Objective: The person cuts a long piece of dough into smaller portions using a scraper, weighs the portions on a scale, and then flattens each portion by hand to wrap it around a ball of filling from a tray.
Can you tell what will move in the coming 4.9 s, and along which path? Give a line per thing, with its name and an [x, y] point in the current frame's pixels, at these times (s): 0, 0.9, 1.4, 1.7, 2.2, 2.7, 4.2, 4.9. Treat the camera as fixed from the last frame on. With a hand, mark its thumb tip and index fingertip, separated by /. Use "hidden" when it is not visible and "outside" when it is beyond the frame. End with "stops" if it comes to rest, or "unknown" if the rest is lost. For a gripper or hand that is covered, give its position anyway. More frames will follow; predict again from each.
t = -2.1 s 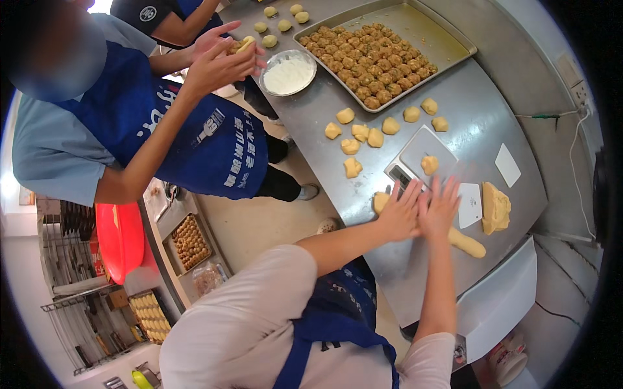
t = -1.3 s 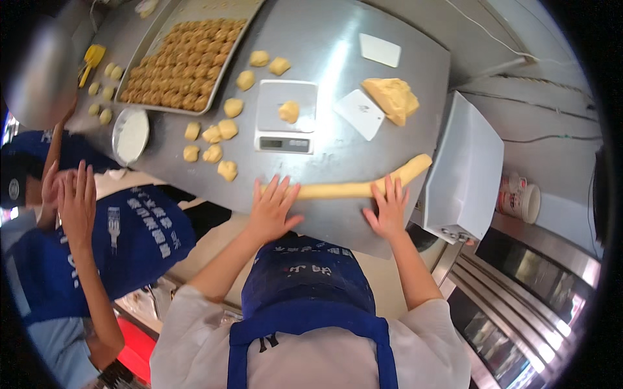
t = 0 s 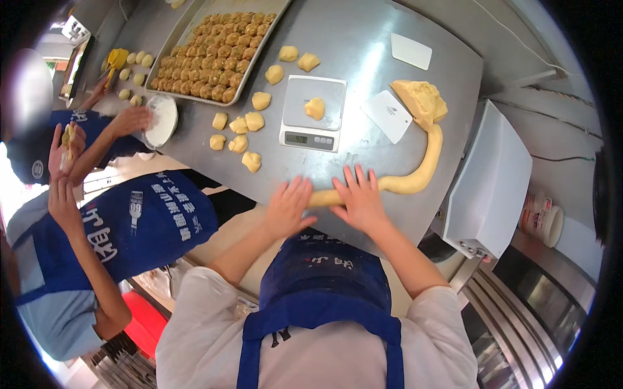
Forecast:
long dough rope: [387, 184] [404, 227] [382, 217] [384, 222] [398, 224] [408, 215] stops
white plastic dough scraper: [387, 116] [393, 112] [379, 151] [385, 167] [310, 191] [332, 188] [336, 204] [343, 201]
small dough portion: hidden hidden hidden hidden hidden hidden [293, 168] [311, 104]
left hand: [314, 221]/[310, 186] [318, 201]/[320, 172] [304, 196]/[306, 184] [309, 197]/[312, 185] [306, 193]/[309, 184] [310, 132]/[308, 128] [320, 189]/[331, 178] [335, 137]/[341, 121]
right hand: [337, 208]/[336, 179] [379, 143]/[388, 134] [373, 167]/[399, 150] [381, 171]/[409, 163] [313, 207]/[317, 207] [333, 198]/[339, 191] [338, 210]/[345, 207] [346, 210]/[354, 204]

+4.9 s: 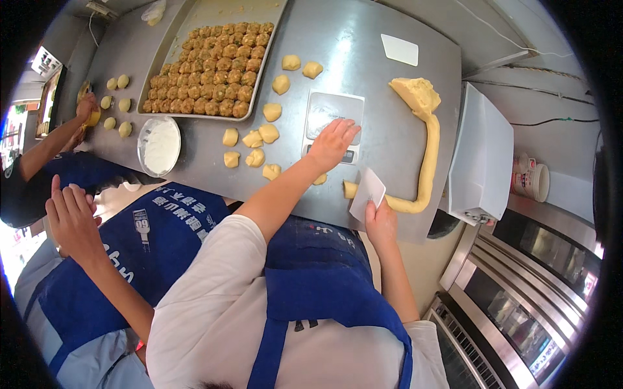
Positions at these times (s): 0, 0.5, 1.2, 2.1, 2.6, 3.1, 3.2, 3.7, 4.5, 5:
white plastic dough scraper: [368, 194] [366, 198] [358, 195] [370, 211] [367, 206] [350, 187] [348, 184] [376, 199] [381, 195] [383, 194]
small dough portion: [319, 179] [319, 179] [319, 179] [319, 179] [342, 142] [340, 190] [342, 191] [290, 94] stops
small dough portion: hidden hidden [346, 187] [346, 187] [346, 187] hidden hidden hidden [338, 185] [355, 119]
left hand: [348, 137]/[353, 121] [319, 175]/[323, 155] [334, 201]/[335, 180] [340, 191]/[341, 177] [341, 152]/[343, 138] [336, 199]/[343, 184] [337, 197]/[344, 183] [331, 185]/[342, 164] [344, 181]/[344, 169] [347, 123]/[349, 101]
right hand: [370, 202]/[374, 195] [368, 206]/[373, 202] [358, 201]/[358, 199] [378, 215]/[369, 215] [368, 216]/[370, 215] [352, 205]/[354, 201] [350, 202]/[354, 199] [379, 207]/[382, 206] [382, 206]/[387, 204] [384, 205]/[389, 200]

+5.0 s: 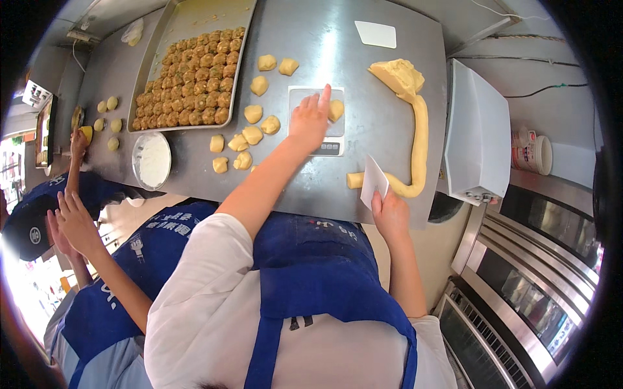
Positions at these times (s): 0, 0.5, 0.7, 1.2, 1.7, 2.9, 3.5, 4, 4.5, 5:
long dough rope: [419, 173] [419, 173] [419, 173] [419, 173] [419, 173] [419, 173] [419, 173] [441, 161] [419, 153] [413, 152]
white plastic dough scraper: [374, 183] [367, 185] [365, 176] [356, 190] [371, 190] [366, 195] [384, 200] [399, 200] [390, 196] [359, 168]
small dough portion: [335, 110] [310, 64] stops
small dough portion: hidden hidden [354, 177] [304, 164] hidden [306, 121] [305, 122] [259, 154] stops
small dough portion: hidden hidden hidden hidden hidden [328, 179] [329, 108] [329, 108] [329, 108] hidden
left hand: [329, 115]/[327, 93] [340, 166]/[340, 143] [350, 190]/[358, 167] [310, 143]/[319, 153] [332, 115]/[319, 94] [332, 162]/[342, 165] [307, 130]/[305, 106] [382, 190]/[391, 170] [334, 187]/[336, 173] [328, 115]/[336, 98]
right hand: [376, 194]/[381, 188] [372, 193]/[376, 194] [368, 180]/[371, 183] [362, 195]/[367, 195] [374, 197]/[377, 196] [372, 200]/[374, 197] [387, 208]/[390, 206] [404, 202]/[400, 198] [390, 205]/[387, 203] [366, 180]/[369, 174]

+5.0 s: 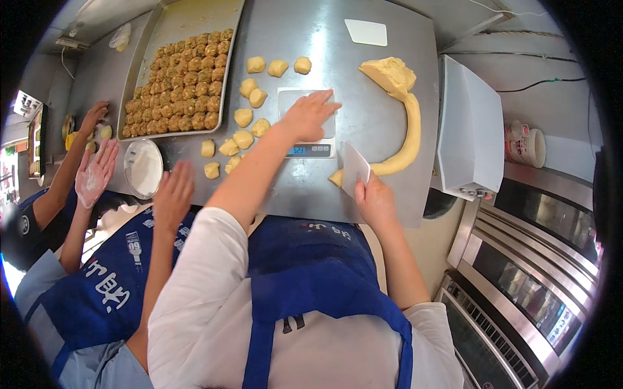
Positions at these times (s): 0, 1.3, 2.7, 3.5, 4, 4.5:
white plastic dough scraper: [354, 169] [356, 181] [349, 195] [371, 180] [365, 173] [374, 182]
small dough portion: hidden [303, 121] [303, 121] [233, 142] [209, 146] [209, 146]
small dough portion: hidden hidden hidden [354, 171] [342, 168] hidden
left hand: [323, 116]/[331, 99] [314, 141]/[308, 120] [342, 133]/[333, 118] [241, 153]/[230, 139] [345, 179]/[346, 160] [316, 114]/[305, 106]
right hand: [361, 181]/[364, 176] [364, 188]/[366, 186] [353, 201]/[356, 195] [376, 186]/[381, 179] [372, 175]/[372, 165] [378, 186]/[380, 182]

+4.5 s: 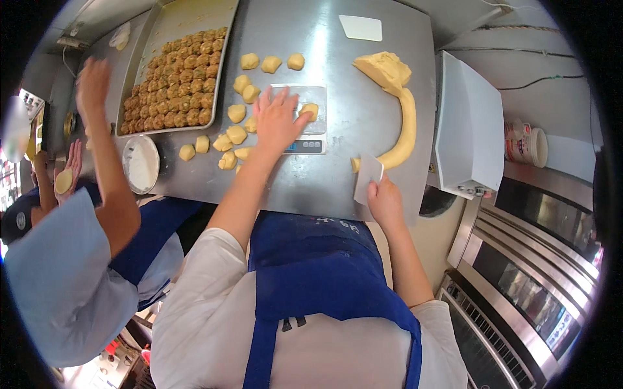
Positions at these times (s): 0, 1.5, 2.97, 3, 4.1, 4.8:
long dough rope: [407, 138] [407, 138] [412, 136] [411, 135] [360, 170] [360, 170]
white plastic dough scraper: [368, 178] [351, 186] [386, 179] [384, 182] [378, 139] [324, 177]
left hand: [307, 110]/[295, 102] [291, 114]/[293, 89] [388, 166]/[384, 143] [387, 166]/[381, 150] [309, 108]/[305, 92] [302, 187]/[300, 171]
right hand: [371, 182]/[374, 178] [359, 199]/[362, 196] [393, 178]/[389, 173] [396, 180]/[392, 176] [390, 145]/[389, 147] [333, 183]/[333, 173]

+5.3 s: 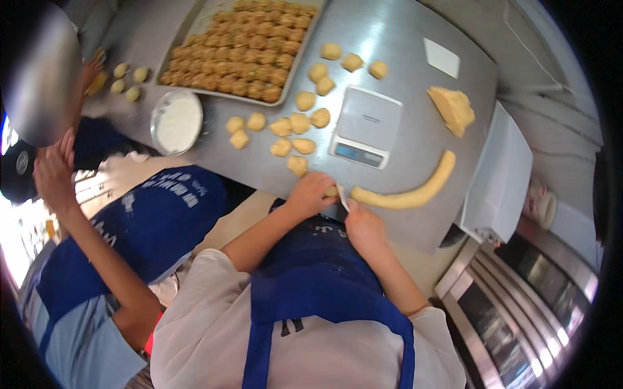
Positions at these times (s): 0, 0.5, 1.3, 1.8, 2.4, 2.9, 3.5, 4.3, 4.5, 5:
long dough rope: [417, 197] [417, 197] [417, 197] [417, 197] [424, 202] [425, 202] [440, 207] stops
white plastic dough scraper: [343, 196] [341, 188] [374, 210] [397, 237] [389, 226] [363, 202] [389, 207] [380, 211] [380, 214] [389, 215]
small dough portion: [331, 192] [333, 191] [224, 148] stops
small dough portion: hidden hidden [362, 198] [358, 122] [365, 126] [365, 126] [365, 126] [365, 126] [365, 126] [304, 126]
small dough portion: hidden hidden hidden hidden hidden hidden hidden [356, 186] [386, 143] [387, 125]
left hand: [335, 199]/[334, 186] [334, 200]/[333, 182] [346, 205]/[357, 184] [371, 163]/[383, 145] [363, 200]/[371, 190] [358, 194]/[355, 190] [363, 144]/[369, 119] [366, 167]/[372, 180] [400, 153]/[391, 140] [307, 132]/[298, 113]
right hand: [353, 215]/[353, 209] [347, 204]/[349, 203] [374, 215]/[380, 214] [401, 238]/[401, 232] [391, 234]/[392, 228] [364, 211]/[369, 204] [390, 217]/[394, 211] [383, 223]/[387, 225] [382, 225]/[385, 225] [392, 222]/[395, 221]

